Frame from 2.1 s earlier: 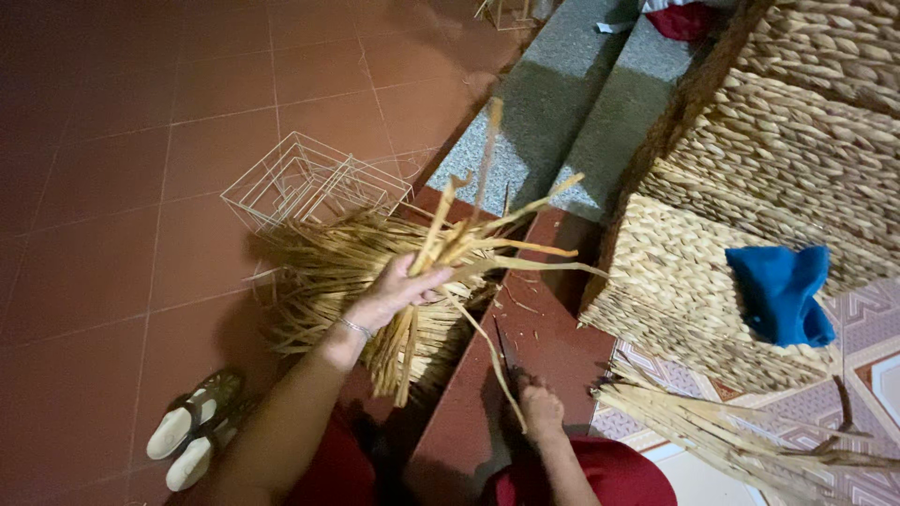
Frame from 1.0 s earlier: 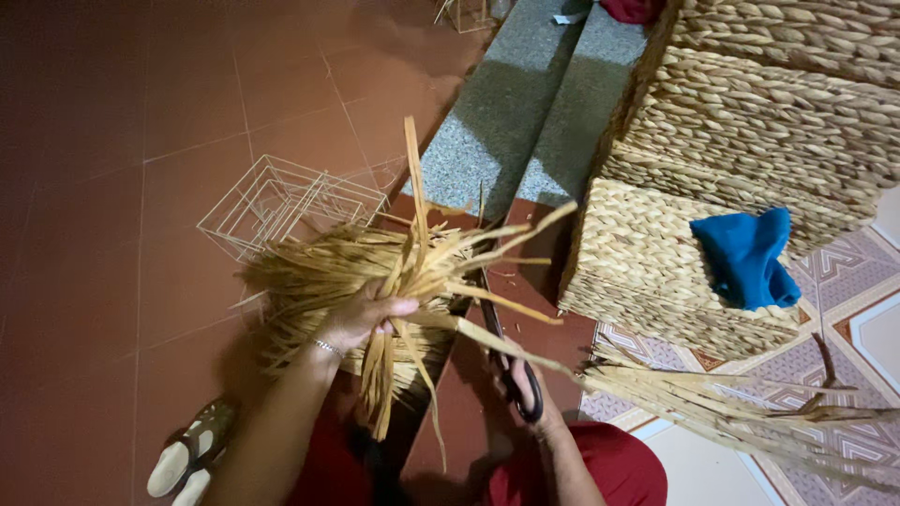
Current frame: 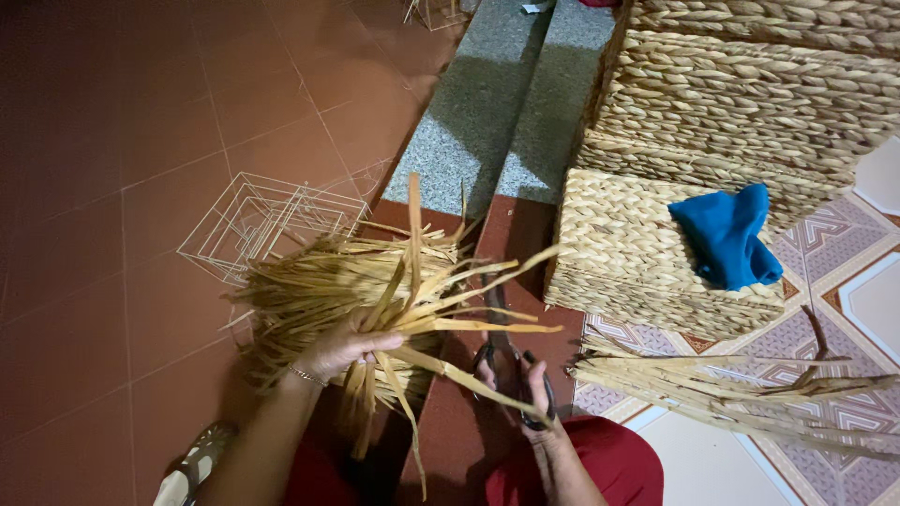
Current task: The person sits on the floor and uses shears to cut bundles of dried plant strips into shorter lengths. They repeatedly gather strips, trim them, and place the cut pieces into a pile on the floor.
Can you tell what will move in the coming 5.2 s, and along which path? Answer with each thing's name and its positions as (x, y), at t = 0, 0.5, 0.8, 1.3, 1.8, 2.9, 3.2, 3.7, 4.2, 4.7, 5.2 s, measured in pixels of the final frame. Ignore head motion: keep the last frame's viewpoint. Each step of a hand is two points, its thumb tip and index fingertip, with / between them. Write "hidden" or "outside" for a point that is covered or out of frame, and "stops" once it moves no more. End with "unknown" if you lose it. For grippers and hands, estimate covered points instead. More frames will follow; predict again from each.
large black shears: (503, 349) (524, 346) (528, 347) (500, 361) (519, 349) (624, 348) (515, 363) (507, 366) (505, 365) (544, 345) (544, 348)
bundle of long splayed dried strips: (382, 332) (385, 348) (382, 347) (371, 352) (381, 359) (369, 327) (372, 332) (380, 343) (389, 349) (352, 310) (345, 307)
left hand: (399, 340)/(403, 335) (396, 368)/(412, 356) (395, 362)/(407, 342) (389, 366)/(388, 364) (402, 375)/(401, 366) (381, 338)/(392, 321) (388, 344)/(391, 340) (399, 352)/(385, 358) (412, 360)/(409, 361) (381, 306)/(379, 297) (366, 291)/(367, 292)
right hand: (543, 369)/(486, 344) (541, 366)/(515, 353) (537, 363)/(515, 340) (524, 367)/(484, 370) (538, 361)/(502, 354) (632, 372)/(608, 340) (545, 374)/(497, 354) (537, 370)/(490, 359) (531, 365)/(485, 362) (556, 363)/(526, 334) (559, 349)/(526, 334)

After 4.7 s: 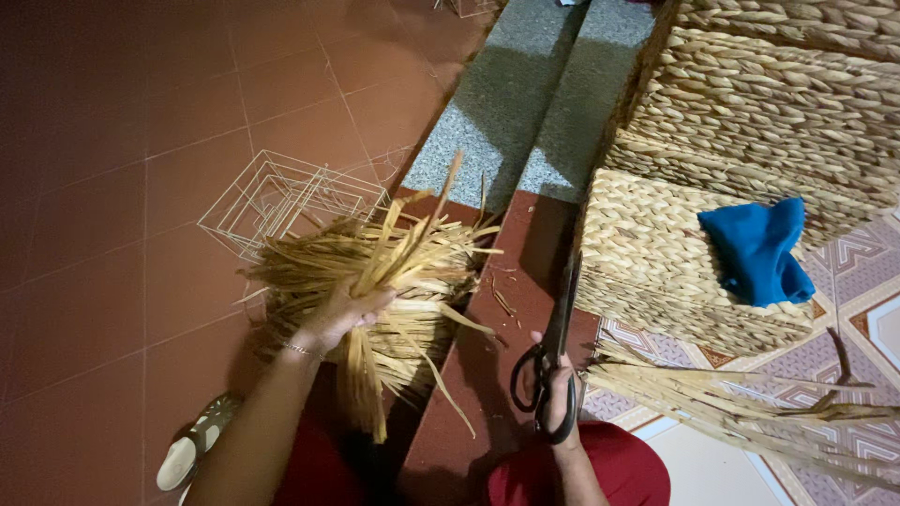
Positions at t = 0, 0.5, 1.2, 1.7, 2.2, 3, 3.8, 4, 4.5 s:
large black shears: (555, 346) (554, 348) (518, 350) (524, 346) (529, 348) (509, 353) (514, 355) (502, 358) (520, 356)
bundle of long splayed dried strips: (366, 295) (359, 292) (340, 292) (344, 305) (346, 301) (342, 291) (333, 274) (333, 271) (356, 284)
left hand: (395, 294)/(393, 284) (381, 278)/(382, 279) (357, 292)/(362, 276) (365, 301)/(373, 286) (365, 297)/(371, 289) (360, 280)/(362, 269) (345, 253)/(355, 256) (347, 246)/(352, 256) (375, 266)/(382, 268)
right hand: (567, 365)/(537, 333) (571, 351)/(537, 334) (545, 350)/(498, 338) (550, 347)/(504, 356) (549, 343)/(514, 368) (537, 352)/(486, 350) (544, 352)/(495, 342) (532, 362)/(485, 343) (543, 356)/(501, 347)

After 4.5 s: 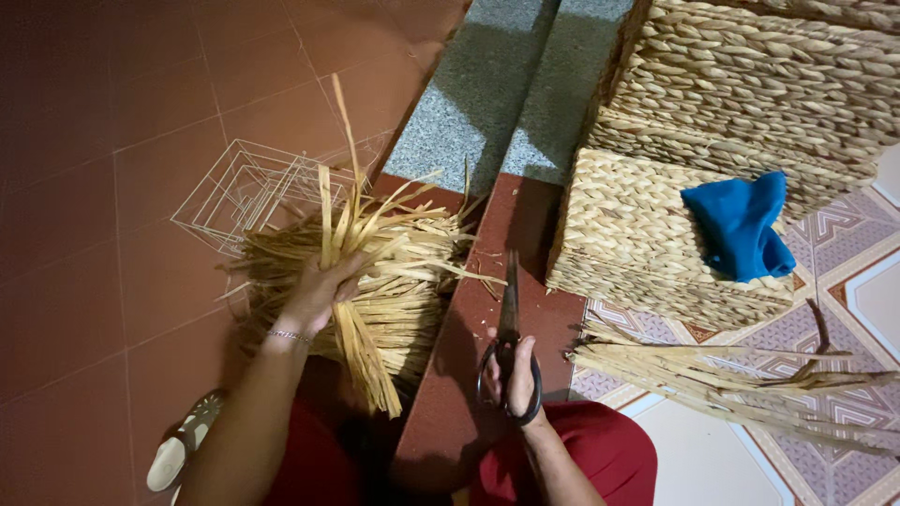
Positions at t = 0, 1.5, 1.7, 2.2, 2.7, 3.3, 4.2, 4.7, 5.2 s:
large black shears: (508, 340) (492, 358) stops
bundle of long splayed dried strips: (339, 275) (519, 358) (534, 367) (572, 365) (599, 365) (647, 404) (717, 395) (699, 371) (699, 371)
left hand: (358, 256)/(365, 257) (505, 369)/(507, 326) (516, 384)/(517, 346) (457, 407)/(456, 351) (461, 392)/(455, 380) (444, 389)/(457, 368) (529, 365)/(536, 311) (413, 319)/(414, 298) (382, 336)/(388, 320)
right hand: (531, 339)/(489, 332) (526, 359)/(526, 329) (540, 351)/(541, 337) (563, 359)/(574, 348) (576, 358)/(589, 341) (652, 389)/(664, 387) (819, 417)/(819, 415) (785, 397)/(801, 392) (544, 328)/(541, 325)

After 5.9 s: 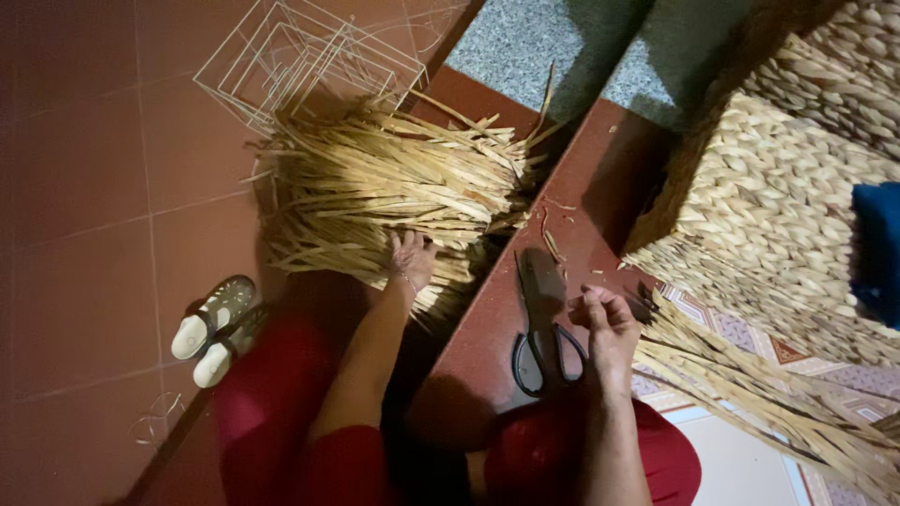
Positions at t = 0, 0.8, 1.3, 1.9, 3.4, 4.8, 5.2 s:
large black shears: (537, 326) (537, 326) (537, 326) (537, 326) (537, 326) (565, 302) (560, 301)
compact bundle of dried strips: hidden hidden (404, 230) (491, 274) (496, 303) (459, 270) (468, 268)
left hand: (439, 246)/(443, 236) (434, 262)/(446, 240) (451, 238)/(463, 201) (520, 282)/(538, 268) (533, 308)/(540, 299) (493, 259)/(491, 256) (503, 261)/(500, 263)
right hand: (592, 295)/(586, 290) (575, 296)/(571, 293) (545, 294)/(545, 285) (604, 277)/(572, 271) (560, 306)/(558, 273) (576, 305)/(545, 288) (571, 305)/(548, 277)

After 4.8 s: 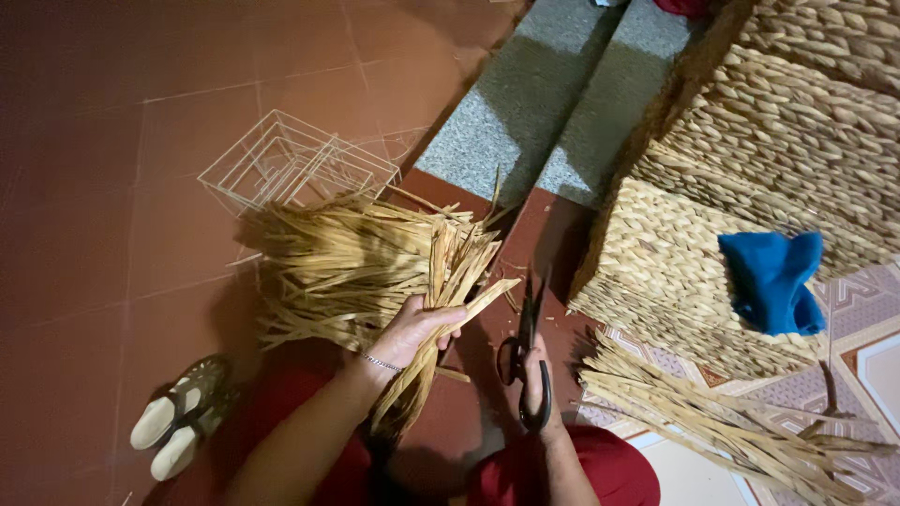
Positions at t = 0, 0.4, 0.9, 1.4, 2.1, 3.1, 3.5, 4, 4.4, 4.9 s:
large black shears: (526, 346) (522, 348) (524, 349) (527, 348) (531, 349) (537, 349) (545, 344) (574, 347) (575, 345) (561, 352)
compact bundle of dried strips: (433, 326) (440, 324) (440, 327) (439, 329) (445, 335) (448, 340) (457, 348) (468, 364) (459, 354) (468, 356)
left hand: (462, 314)/(461, 313) (471, 316)/(468, 319) (472, 318)/(469, 322) (469, 321)/(468, 323) (482, 331)/(475, 330) (471, 329)/(474, 329) (482, 341)/(481, 342) (494, 373)/(497, 360) (487, 351)/(485, 349) (489, 369)/(486, 310)
right hand: (536, 350)/(510, 341) (533, 351)/(512, 332) (533, 348)/(514, 347) (541, 351)/(510, 334) (545, 355)/(521, 328) (542, 354)/(531, 363) (514, 352)/(525, 335) (533, 344)/(558, 327) (548, 343)/(553, 342) (512, 352)/(529, 336)

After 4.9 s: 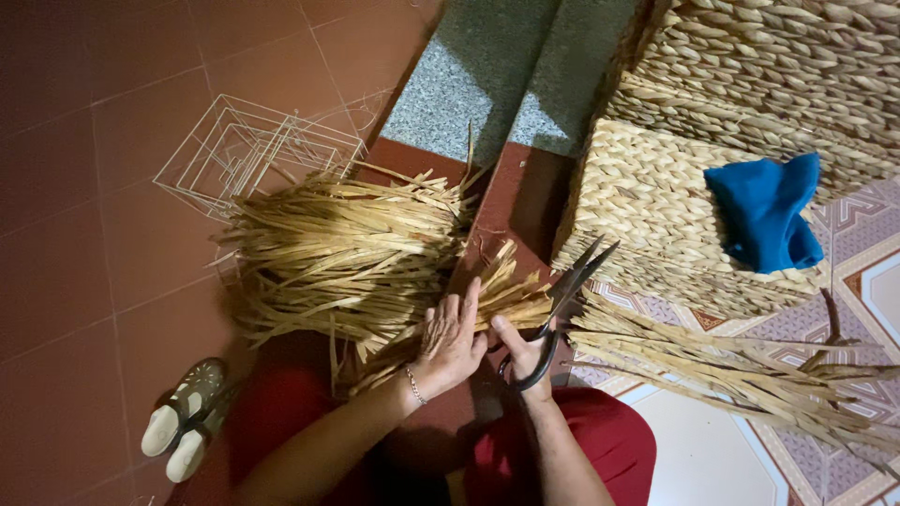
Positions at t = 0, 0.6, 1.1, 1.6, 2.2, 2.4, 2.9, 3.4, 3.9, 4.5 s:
large black shears: (550, 313) (549, 308) (548, 311) (541, 306) (501, 318) (501, 317) (520, 314) (506, 316) (511, 316) (503, 317)
compact bundle of dried strips: (457, 329) (453, 330) (454, 332) (441, 316) (423, 305) stops
left hand: (481, 338)/(471, 280) (477, 329)/(480, 314) (482, 332)/(486, 319) (465, 309)/(467, 301) (451, 292)/(447, 292) (449, 290)/(448, 288) (447, 288)/(451, 282) (449, 293)/(450, 282) (453, 300)/(452, 287) (456, 297)/(452, 288)
right hand: (499, 320)/(516, 301) (497, 321)/(514, 294) (499, 319)/(519, 295) (519, 314)/(524, 291) (514, 317)/(488, 306) (520, 316)/(486, 324) (539, 307)/(500, 337) (516, 322)/(494, 306) (516, 324)/(503, 310) (513, 325)/(498, 298)

